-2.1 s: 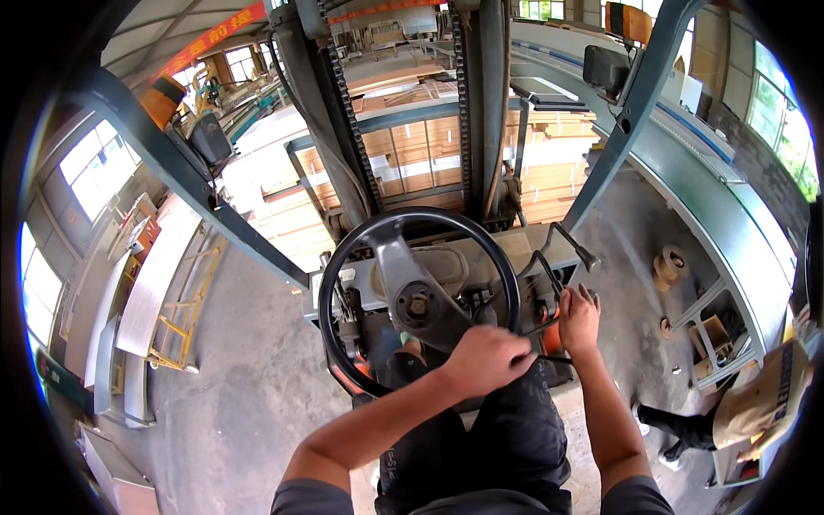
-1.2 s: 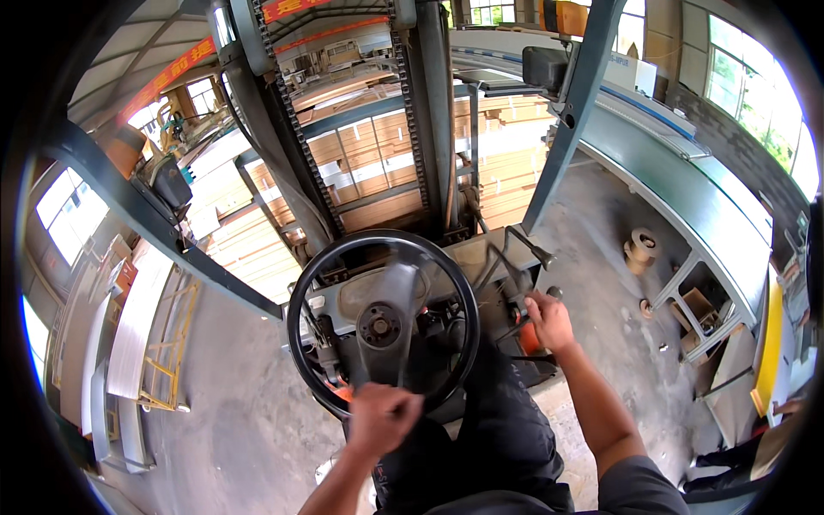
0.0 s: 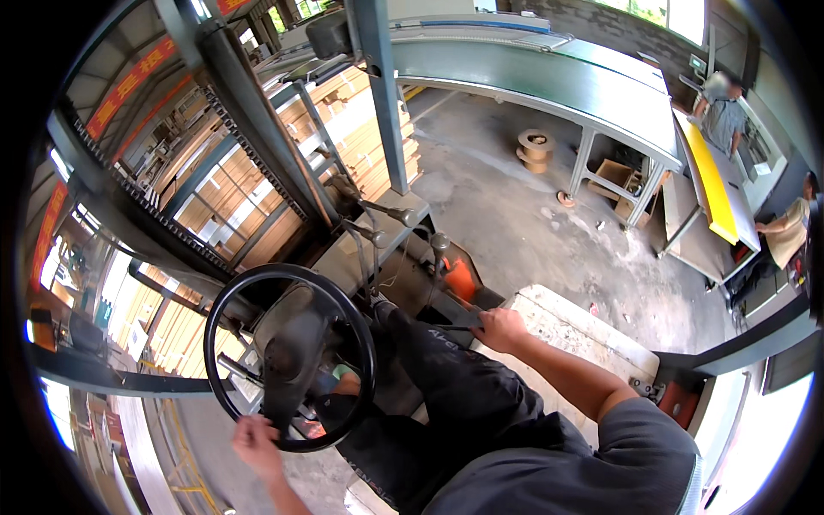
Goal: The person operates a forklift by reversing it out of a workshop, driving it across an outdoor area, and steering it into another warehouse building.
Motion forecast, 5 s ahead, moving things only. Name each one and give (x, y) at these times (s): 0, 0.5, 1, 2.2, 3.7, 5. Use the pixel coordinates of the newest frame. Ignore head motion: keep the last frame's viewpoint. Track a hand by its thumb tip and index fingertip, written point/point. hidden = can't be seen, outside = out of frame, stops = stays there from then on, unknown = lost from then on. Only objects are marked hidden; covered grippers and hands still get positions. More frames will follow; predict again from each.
black steering wheel: (288, 357) (293, 352) (290, 351) (323, 363) (353, 377) (323, 380)
orange and gray forklift: (322, 283) (327, 273) (326, 276) (345, 287) (370, 294) (367, 302)
inner black hydraulic lever: (376, 237) (376, 237) (376, 237) (376, 237) (376, 237) (426, 270)
outer black hydraulic lever: (403, 215) (403, 215) (403, 215) (403, 215) (403, 215) (432, 221)
black gear shift lever: (476, 330) (482, 320) (480, 319) (510, 326) (515, 324) hidden
left hand: (252, 415)/(263, 424) (238, 242)/(245, 261) (255, 411)/(268, 421) (425, 343)/(416, 363) (427, 299)/(418, 317) (222, 296)/(229, 313)
right hand: (472, 331)/(489, 327) (478, 319)/(492, 319) (477, 318)/(491, 317) (506, 321)/(515, 319) (510, 329)/(520, 328) (442, 280)/(439, 266)

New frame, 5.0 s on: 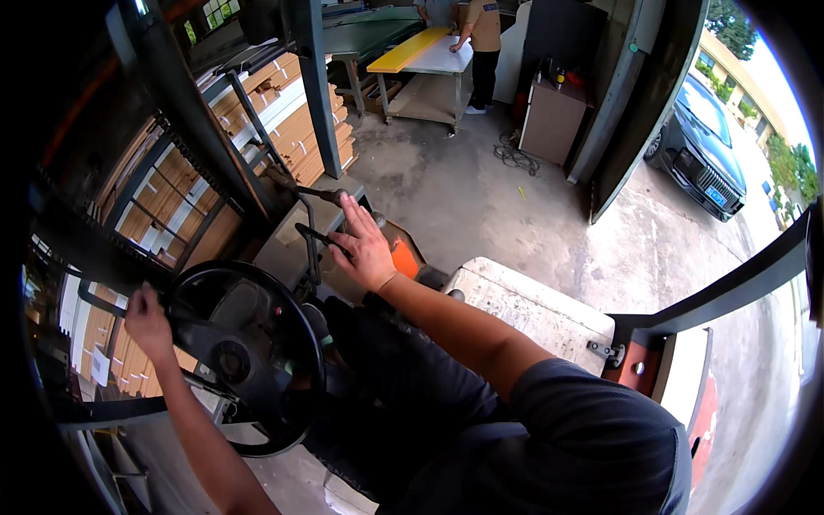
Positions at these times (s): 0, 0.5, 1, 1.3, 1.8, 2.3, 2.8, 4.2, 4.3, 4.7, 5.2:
black steering wheel: (237, 358) (238, 363) (266, 371) (269, 385) (285, 402) (292, 422) (295, 426) (290, 405) stops
orange and gray forklift: (264, 277) (263, 280) (280, 285) (286, 304) (299, 333) (289, 356) (290, 360) (307, 335) (306, 333) (304, 334) (301, 341)
inner black hydraulic lever: (337, 246) (335, 254) (330, 223) (366, 260) (356, 240) (358, 257) (381, 271) (399, 278) stops
outer black hydraulic lever: (337, 197) (338, 206) (326, 165) (364, 201) (348, 174) (348, 189) (370, 204) (399, 218) stops
left hand: (144, 284)/(152, 300) (300, 291)/(294, 310) (326, 420)/(324, 428) (180, 414)/(196, 427) (177, 303)/(182, 329) (198, 315)/(202, 336) (198, 323)/(205, 340) (187, 309)/(194, 329) stops
right hand: (334, 251)/(331, 237) (335, 261)/(331, 247) (330, 223)/(334, 219) (368, 261)/(369, 257) (359, 241)/(362, 238) (361, 256)/(367, 253) (381, 267)/(383, 265) (401, 277)/(399, 273) stops

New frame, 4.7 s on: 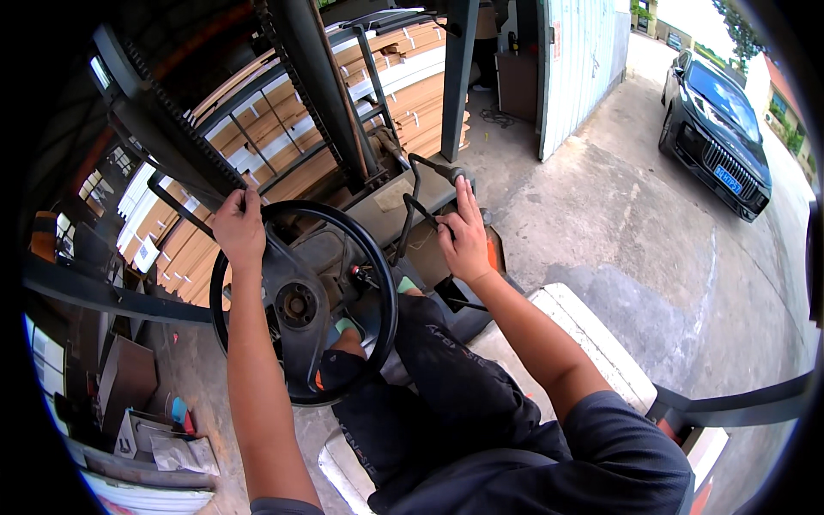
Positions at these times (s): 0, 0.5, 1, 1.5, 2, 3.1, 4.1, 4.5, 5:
black steering wheel: (301, 303) (301, 306) (300, 307) (293, 314) (280, 329) (271, 345) (283, 326) stops
orange and gray forklift: (341, 242) (336, 248) (332, 252) (318, 257) (294, 277) (277, 302) (299, 274) (302, 266) (304, 269)
inner black hydraulic lever: (440, 227) (440, 230) (440, 232) (432, 236) (408, 219) (404, 229) (400, 208) (430, 243) (409, 212)
outer black hydraulic lever: (458, 176) (455, 178) (462, 188) (455, 192) (432, 186) (412, 184) (398, 149) (436, 188) (411, 155)
left hand: (251, 188)/(251, 208) (252, 191)/(252, 211) (241, 197)/(243, 216) (215, 223)/(221, 243) (195, 254)/(202, 273) (193, 281)/(202, 294) (197, 260)/(205, 276) (204, 242)/(212, 257) (272, 194)/(274, 210)
right hand: (444, 227)/(445, 224) (444, 231)/(444, 226) (444, 231)/(442, 226) (438, 236)/(436, 230) (412, 217)/(411, 213) (402, 223)/(406, 224) (399, 208)/(407, 206) (428, 240)/(433, 241) (408, 207)/(411, 205)

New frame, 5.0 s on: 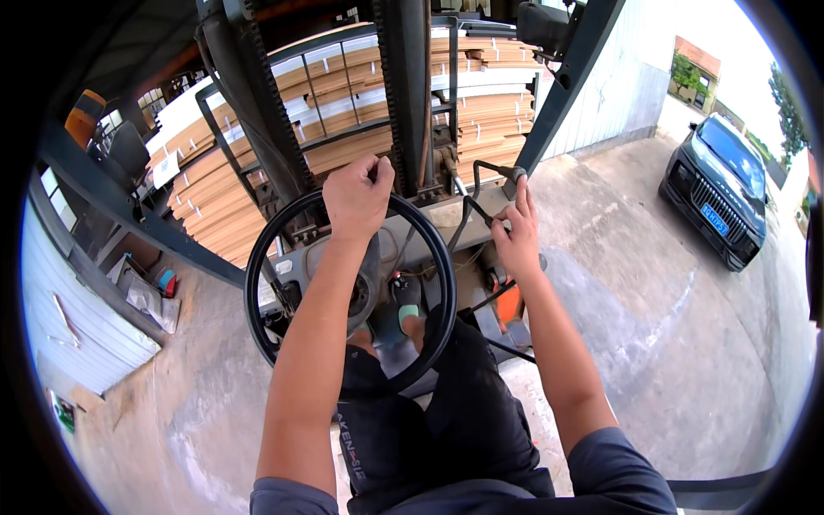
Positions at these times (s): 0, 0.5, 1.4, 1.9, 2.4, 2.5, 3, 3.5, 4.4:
black steering wheel: (349, 294) (346, 304) (327, 340) (332, 333) (328, 317) (329, 314) stops
orange and gray forklift: (384, 247) (385, 249) (333, 300) (328, 295) (346, 271) (348, 269) (348, 267) (345, 263) (357, 258)
inner black hydraulic lever: (497, 227) (510, 257) (504, 295) (507, 300) (506, 272) (506, 270) (505, 269) stops
outer black hydraulic lever: (516, 175) (538, 224) (531, 263) (522, 288) (530, 259) (531, 257) (529, 258) (529, 255) (535, 223)
left hand: (387, 160)/(379, 176) (383, 158)/(376, 178) (363, 199)/(361, 215) (366, 197)/(365, 213) (372, 162)/(368, 179) (373, 161)/(369, 177) (373, 162)/(368, 178) (373, 163)/(368, 181) (381, 157)/(376, 173)
right hand: (497, 222)/(501, 221) (505, 259)/(519, 251) (501, 304)/(517, 303) (502, 303)/(520, 302) (506, 279)/(522, 278) (505, 278)/(521, 277) (505, 278)/(521, 277) (503, 276)/(518, 274) (505, 271)/(517, 264)

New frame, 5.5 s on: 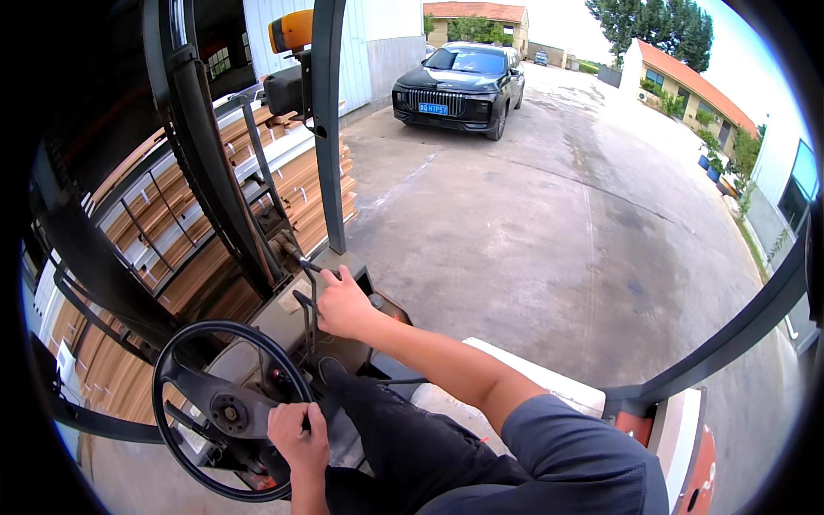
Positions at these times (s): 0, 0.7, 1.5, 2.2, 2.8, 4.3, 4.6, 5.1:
black steering wheel: (233, 411) (232, 409) (224, 420) (222, 453) (227, 464) (235, 452) (230, 475) (203, 487)
orange and gray forklift: (264, 348) (264, 339) (242, 362) (211, 411) (212, 428) (221, 424) (215, 440) (192, 449)
inner black hydraulic lever: (318, 313) (300, 301) (295, 310) (296, 336) (300, 344) (321, 330) (315, 343) (284, 358)
outer black hydraulic lever: (330, 276) (317, 275) (314, 284) (302, 316) (304, 328) (321, 314) (316, 327) (290, 339)
left hand: (314, 407)/(313, 415) (280, 463)/(284, 468) (143, 388)/(142, 395) (243, 346)/(231, 354) (289, 393)/(272, 384) (348, 429)/(329, 417) (348, 479)/(318, 446) outside/(194, 498)
right hand: (327, 318)/(337, 311) (295, 301)/(304, 288) (290, 309)/(294, 300) (287, 342)/(287, 331) (294, 354)/(289, 343) (312, 333)/(310, 321) (305, 346)/(302, 335) (275, 360)/(274, 350)

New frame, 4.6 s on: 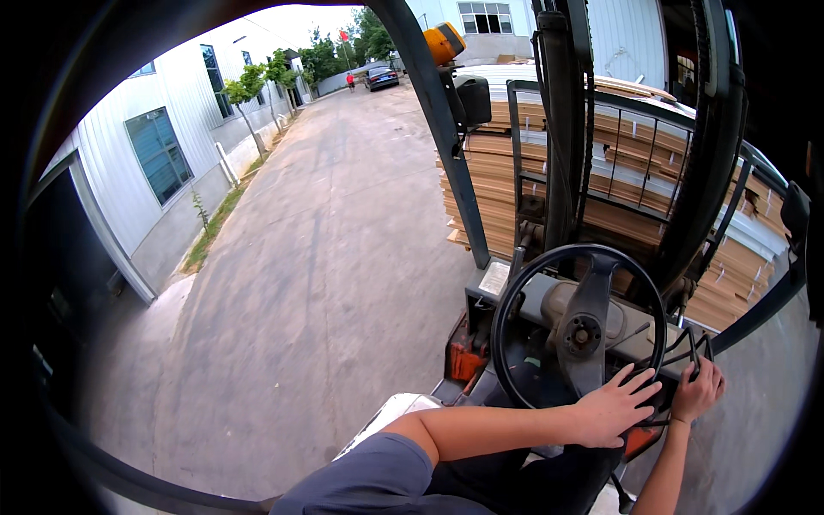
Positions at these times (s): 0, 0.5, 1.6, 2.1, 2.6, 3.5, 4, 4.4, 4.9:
black steering wheel: (581, 335) (567, 313) (579, 315) (569, 323) (576, 325) (548, 331) (564, 329) (576, 330) (576, 333)
orange and gray forklift: (595, 309) (595, 294) (608, 297) (589, 301) (578, 302) (564, 308) (587, 308) (600, 313) (598, 312)
inner black hydraulic lever: (694, 371) (685, 352) (691, 352) (687, 359) (687, 368) (687, 368) (687, 368) (687, 368) (691, 374)
left hand: (617, 445)/(645, 413) (528, 349)/(550, 303) (616, 231)/(607, 227) (603, 238)/(594, 235) (607, 242)/(594, 237) (540, 390)/(557, 339) (616, 244)/(607, 200) (573, 429)/(608, 380) (578, 267)/(571, 219)
right hand: (696, 365)/(703, 359) (689, 347)/(696, 343) (691, 347)/(697, 343) (683, 376)/(702, 356) (644, 479)/(653, 476) (665, 425)/(692, 420) (665, 419)/(692, 413) (683, 395)/(705, 393) (697, 362)/(698, 370)

